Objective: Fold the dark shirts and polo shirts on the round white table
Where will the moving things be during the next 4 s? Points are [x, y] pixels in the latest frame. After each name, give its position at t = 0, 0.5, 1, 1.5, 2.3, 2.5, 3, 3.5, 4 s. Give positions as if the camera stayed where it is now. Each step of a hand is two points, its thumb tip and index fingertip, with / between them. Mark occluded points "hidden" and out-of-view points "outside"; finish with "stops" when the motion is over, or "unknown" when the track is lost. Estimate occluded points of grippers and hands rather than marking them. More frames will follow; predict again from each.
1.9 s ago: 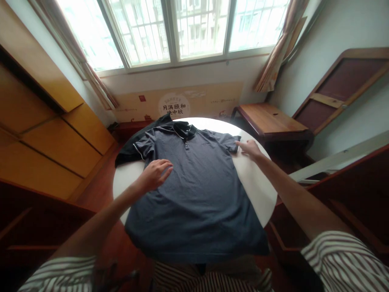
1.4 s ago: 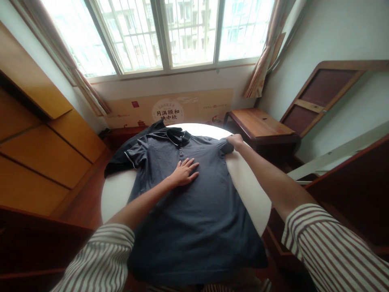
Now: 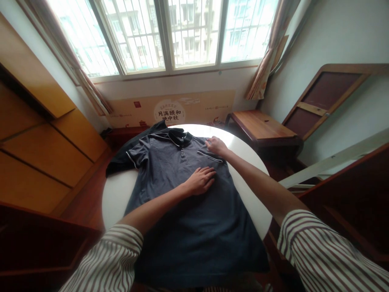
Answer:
blue-gray polo shirt with white trim: [191, 199] [188, 200] [187, 199] [188, 199] [188, 199] [188, 198] [187, 199] [187, 195] [191, 217]
left hand: [214, 182]/[217, 173] [148, 151]/[149, 149] [135, 146]/[131, 148] [131, 151]/[127, 149] [149, 141]/[147, 140] [155, 140]/[151, 140] [152, 135]/[147, 136] [134, 134]/[133, 132] [110, 241]/[118, 240]
right hand: [203, 146]/[205, 144] [206, 138]/[212, 140] [211, 139]/[213, 140] [186, 138]/[185, 138] [191, 138]/[189, 136] [209, 140]/[211, 138] [209, 137]/[211, 135] [219, 129]/[220, 127] [263, 211]/[253, 217]

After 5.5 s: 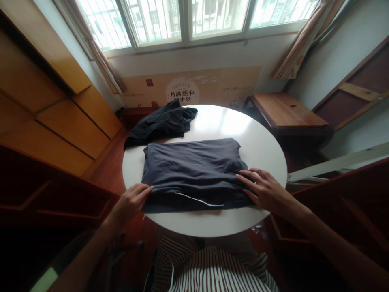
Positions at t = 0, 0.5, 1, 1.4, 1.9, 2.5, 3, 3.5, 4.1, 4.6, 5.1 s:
blue-gray polo shirt with white trim: [196, 175] [196, 177] [196, 177] [196, 176] [196, 175] [196, 178] [196, 178] [198, 180] [197, 177] [195, 116] [197, 182]
left hand: [148, 196]/[158, 189] [153, 190]/[161, 186] [159, 159]/[158, 151] [180, 207]/[183, 196] [180, 207]/[184, 205] [196, 180]/[201, 169] [183, 176]/[188, 166] [151, 156]/[150, 150] [154, 145]/[153, 146] [129, 138]/[131, 132] [146, 177]/[150, 176]
right hand: [247, 186]/[237, 177] [230, 178]/[225, 175] [214, 152]/[217, 143] [205, 206]/[205, 199] [203, 204]/[206, 199] [199, 193]/[196, 179] [201, 177]/[195, 167] [224, 149]/[227, 140] [233, 140]/[231, 137] [276, 121]/[266, 116] [241, 164]/[239, 164]

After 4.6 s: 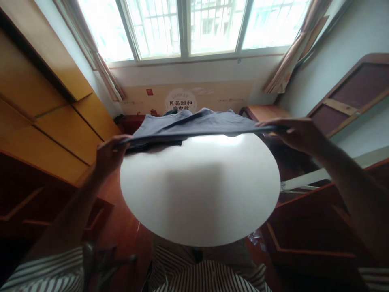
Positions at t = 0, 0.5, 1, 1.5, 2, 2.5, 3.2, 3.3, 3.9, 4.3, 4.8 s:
blue-gray polo shirt with white trim: [193, 126] [195, 189] [196, 189] [196, 189] [195, 188] [194, 187] [196, 187] [196, 187] [194, 184] stops
left hand: [130, 145]/[131, 140] [144, 184]/[147, 183] [162, 164]/[160, 164] [157, 160]/[156, 160] [155, 154]/[153, 157] [181, 176]/[184, 164] [176, 154]/[175, 156] [175, 153]/[174, 157] [180, 169]/[182, 159] [173, 183]/[179, 171] [175, 193]/[182, 181]
right hand: [266, 133]/[258, 128] [236, 171]/[234, 171] [226, 159]/[230, 159] [229, 153]/[231, 154] [228, 148]/[233, 154] [200, 177]/[199, 163] [212, 154]/[214, 154] [213, 152]/[214, 153] [202, 169]/[202, 157] [203, 189]/[198, 174] [199, 200]/[188, 188]

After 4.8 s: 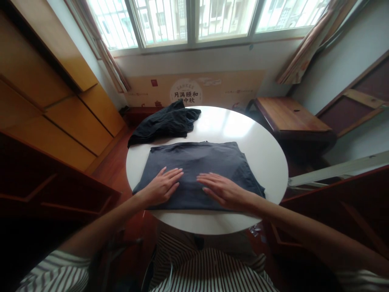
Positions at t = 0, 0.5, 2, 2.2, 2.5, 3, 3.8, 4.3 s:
blue-gray polo shirt with white trim: [196, 175] [196, 175] [211, 177] [211, 177] [208, 179] [198, 177] [199, 193] [214, 170]
left hand: [179, 184]/[187, 172] [165, 169]/[165, 158] [197, 178]/[206, 165] [196, 181]/[205, 171] [167, 185]/[168, 178] [147, 210]/[161, 202] [139, 223]/[150, 211] [128, 131]/[128, 133]
right hand: [203, 191]/[193, 180] [230, 164]/[232, 153] [170, 153]/[171, 152] [170, 149]/[173, 148] [165, 150]/[166, 150] [255, 211]/[237, 197] [276, 223]/[262, 215] [337, 125]/[325, 112]

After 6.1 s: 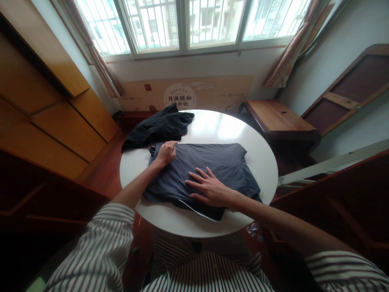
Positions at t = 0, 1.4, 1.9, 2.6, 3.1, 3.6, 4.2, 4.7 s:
blue-gray polo shirt with white trim: [201, 174] [230, 170] [230, 176] [229, 176] [235, 170] [247, 146] stops
left hand: [174, 147]/[177, 142] [260, 196]/[270, 184] [246, 218]/[247, 192] [201, 159]/[201, 162] [217, 157]/[213, 143] [237, 150]/[224, 143] [238, 160]/[229, 148] [230, 156]/[226, 147]
right hand: [192, 198]/[185, 183] [235, 147]/[233, 148] [217, 156]/[217, 146] [237, 151]/[243, 156] [243, 145]/[249, 139] unknown

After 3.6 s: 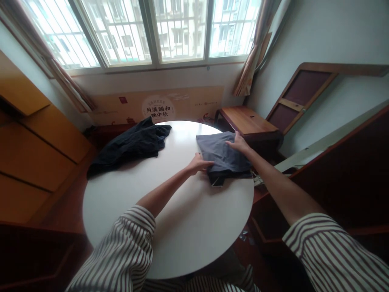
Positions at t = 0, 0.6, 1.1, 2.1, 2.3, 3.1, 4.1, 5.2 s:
black shirt: [131, 146] [131, 146] [131, 146] [131, 146] [132, 143] [122, 147] [155, 204] [151, 210]
left hand: [214, 161]/[202, 153] [216, 170]/[207, 158] [208, 167]/[204, 157] [140, 149]/[140, 142] [138, 146]/[140, 147] [129, 138]/[132, 136] unknown

